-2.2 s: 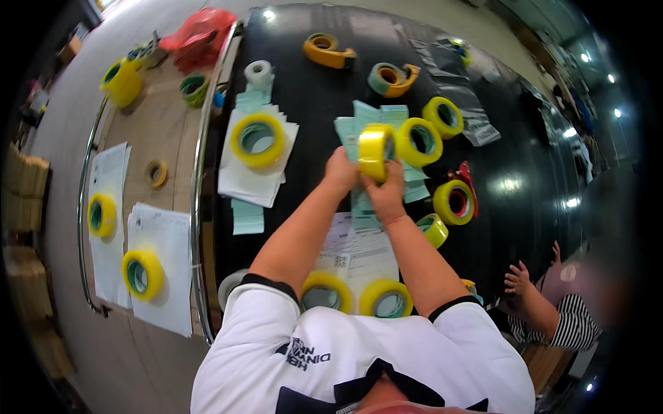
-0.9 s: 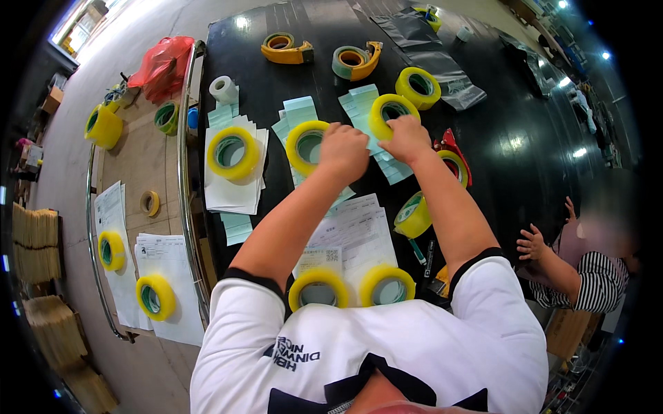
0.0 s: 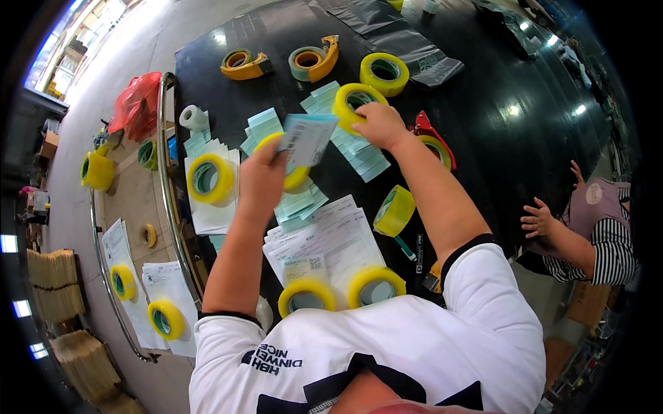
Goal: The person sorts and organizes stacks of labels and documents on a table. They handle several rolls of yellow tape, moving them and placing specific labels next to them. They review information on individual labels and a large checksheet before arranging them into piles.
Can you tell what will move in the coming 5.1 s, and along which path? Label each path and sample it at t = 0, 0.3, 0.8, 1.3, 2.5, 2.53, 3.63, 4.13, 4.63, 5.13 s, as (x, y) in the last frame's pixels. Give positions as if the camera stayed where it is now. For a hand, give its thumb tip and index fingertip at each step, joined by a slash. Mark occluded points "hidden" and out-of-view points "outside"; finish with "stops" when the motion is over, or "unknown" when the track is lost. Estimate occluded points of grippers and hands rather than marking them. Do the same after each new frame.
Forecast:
yellow tape roll: (359, 108) (356, 123) stops
folded shipping labels with QR codes: (307, 141) (276, 189) (293, 257) (301, 287) (298, 285) (298, 285) (307, 298) (301, 305) (295, 302) (316, 272)
left hand: (287, 156)/(290, 143) (256, 205)/(258, 189) (284, 278)/(282, 257) (289, 299)/(281, 278) (262, 284)/(259, 272) (263, 285)/(258, 272) (271, 286)/(254, 268) (267, 292)/(246, 279) (259, 289)/(241, 271) (292, 293)/(282, 265)
right hand: (356, 128)/(359, 117) (321, 170)/(317, 147) (320, 262)/(311, 226) (328, 276)/(327, 242) (371, 290)/(375, 292) (371, 290)/(375, 291) (364, 295)/(359, 292) (364, 310)/(363, 316) (358, 310)/(359, 313) (355, 270)/(355, 265)

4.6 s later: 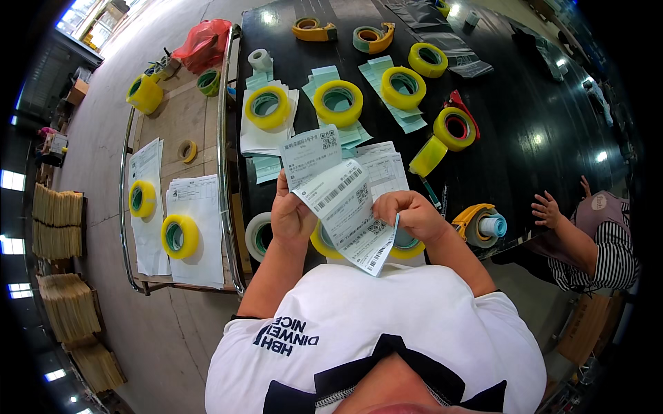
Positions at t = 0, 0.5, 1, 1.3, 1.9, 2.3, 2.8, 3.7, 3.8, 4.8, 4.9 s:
yellow tape roll: (403, 88) (403, 88) (402, 85) (399, 89) (405, 70) (401, 82) stops
yellow tape roll: (334, 237) (334, 237) (334, 237) (334, 237) (334, 237) (334, 237) (339, 234) (320, 250) (318, 251) (341, 230) (341, 230)
folded shipping labels with QR codes: (340, 201) (363, 178) (371, 124) (369, 50) (385, 81) (384, 89) (384, 89) (384, 89) (384, 89) (384, 89) hidden
shipping label with QR code: hidden hidden (344, 197) (344, 197) (344, 197) (344, 197) (344, 197) (338, 211) (337, 213) (393, 114) (391, 100)
left hand: (304, 191)/(291, 170) (332, 204)/(329, 175) (358, 129)/(359, 120) (362, 60)/(359, 55) (382, 85)/(374, 79) (298, 105)/(296, 95) (323, 226)/(313, 206) (301, 260)/(293, 239) (301, 261)/(292, 240) (326, 187)/(322, 168) (327, 149)/(328, 128)
right hand: (394, 224)/(395, 226) (396, 186)/(397, 180) (407, 104)/(409, 85) (402, 111)/(403, 100) (407, 89)/(409, 79) (409, 98)/(406, 83) (374, 181)/(369, 173) (351, 215)/(351, 194) (351, 216)/(351, 194) (409, 117)/(404, 101) (408, 99)/(404, 82)

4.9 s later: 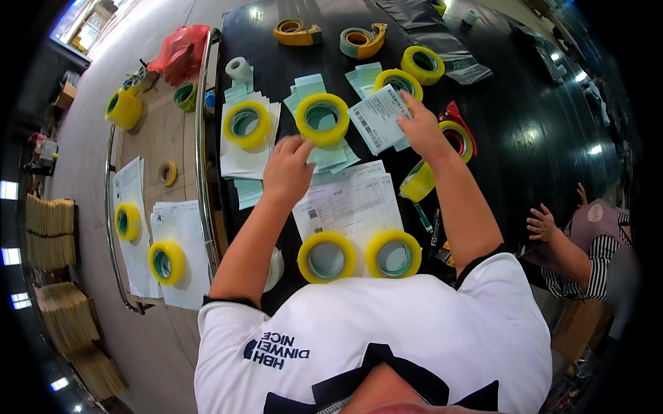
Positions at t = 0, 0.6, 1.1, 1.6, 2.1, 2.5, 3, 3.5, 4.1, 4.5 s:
yellow tape roll: (322, 119) (307, 79) (351, 104) (364, 99) (354, 101) (349, 118) stops
shipping label with QR code: (381, 119) (357, 105) (348, 106) hidden hidden hidden hidden hidden hidden hidden
long pale blue label strip: hidden (333, 134) (333, 134) (329, 120) (317, 122) (308, 123) (309, 131) (305, 135) (278, 124) (270, 136)
left hand: (311, 171)/(312, 149) (310, 107)/(304, 92) (343, 131)/(340, 109) (334, 128)/(329, 110) (341, 155)/(346, 134) (321, 157)/(325, 139) (315, 182)/(301, 155) (316, 194)/(306, 161) (258, 154)/(263, 147) (249, 163)/(253, 155)
right hand: (400, 116)/(396, 96) (375, 107)/(363, 100) (358, 100)/(377, 91) (377, 93)/(374, 97) (370, 97)/(366, 99) (361, 112)/(361, 113) (345, 129)/(345, 109) (330, 166)/(335, 157) (321, 161)/(327, 145) (309, 172)/(310, 153)

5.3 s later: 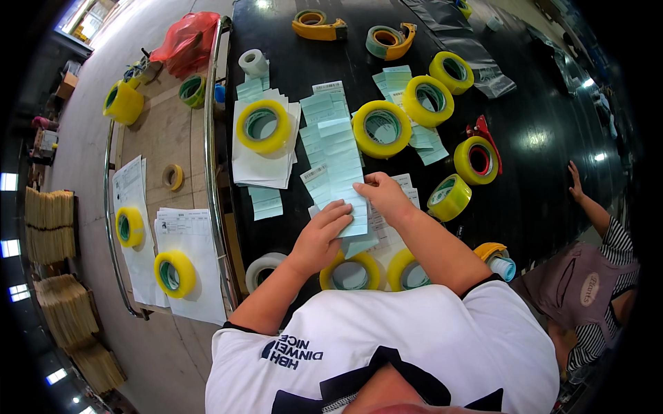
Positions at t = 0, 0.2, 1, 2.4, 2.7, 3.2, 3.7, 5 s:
long pale blue label strip: (342, 174) (345, 180) (371, 207) (363, 215) (364, 211) (371, 216) (362, 199) (362, 197)
pale blue label strip: (325, 197) (329, 203) (327, 215) (349, 244) hidden hidden hidden hidden
short pale blue label strip: hidden hidden (320, 145) (320, 145) (320, 145) (358, 178) (376, 203) (377, 211)
pale blue label strip: (319, 114) (319, 114) (319, 114) (319, 114) (319, 114) (319, 114) (322, 117) (326, 143)
left hand: (334, 238)/(350, 219) (334, 245)/(352, 227) (321, 243)/(335, 229) (337, 240)/(347, 233) (311, 166)/(318, 148) (344, 203)/(351, 180) (315, 143)/(320, 131) (296, 128)/(294, 122)
right hand: (353, 187)/(363, 177) (357, 186)/(365, 181) (382, 204)/(374, 203) (375, 211)/(361, 207) (378, 210)/(369, 206) (384, 201)/(374, 197) (385, 210)/(395, 180) (387, 214)/(381, 208)

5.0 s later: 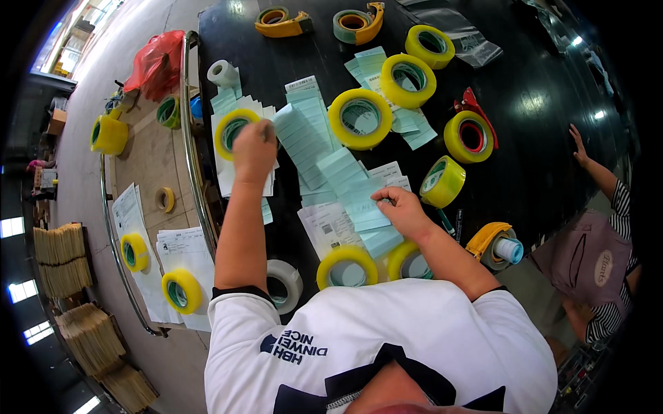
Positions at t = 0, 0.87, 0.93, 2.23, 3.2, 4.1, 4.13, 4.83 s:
long pale blue label strip: (351, 191) (351, 190) (350, 189) (343, 182) stops
pale blue label strip: (301, 144) (298, 141) (297, 141) (375, 209) (377, 209) (376, 201) (376, 201) (372, 168)
pale blue label strip: hidden hidden hidden (312, 144) (315, 140) (351, 251) (357, 253) (374, 213)
left hand: (272, 133)/(269, 126) (278, 131)/(274, 112) (274, 137)/(274, 120) (308, 167)/(316, 149) (293, 172)/(294, 152) (328, 229)/(336, 217) (337, 232)/(344, 220) (319, 174)/(302, 151)
right hand: (379, 206)/(373, 200) (380, 205)/(374, 199) (380, 206)/(373, 201) (380, 204)/(374, 191) (382, 200)/(375, 193) (383, 200)/(378, 193) (382, 199)/(377, 193) (379, 206)/(380, 180)

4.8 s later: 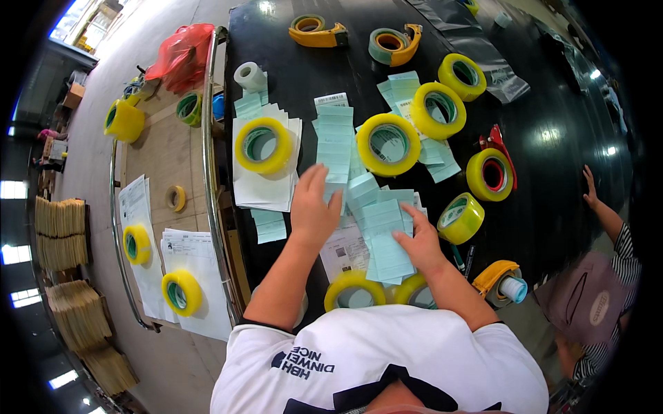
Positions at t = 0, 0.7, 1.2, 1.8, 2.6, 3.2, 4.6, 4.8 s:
pale blue label strip: (334, 150) (332, 160) (320, 171) (309, 198) (388, 249) (389, 240) stops
pale blue label strip: hidden hidden (343, 150) (343, 150) (343, 150) (343, 150) (320, 218) (330, 216)
left hand: (339, 195)/(326, 169) (324, 129)/(332, 99) (282, 155)/(288, 141) (261, 173)/(264, 162) (365, 206)/(361, 188) (377, 225)/(356, 189) (309, 182)/(312, 184) (323, 184)/(324, 186)
right hand: (394, 234)/(398, 208) (397, 233)/(397, 205) (399, 233)/(392, 224) (398, 233)/(392, 224) (388, 242)/(390, 223) (394, 236)/(391, 205) (397, 236)/(401, 208) (398, 237)/(401, 209)

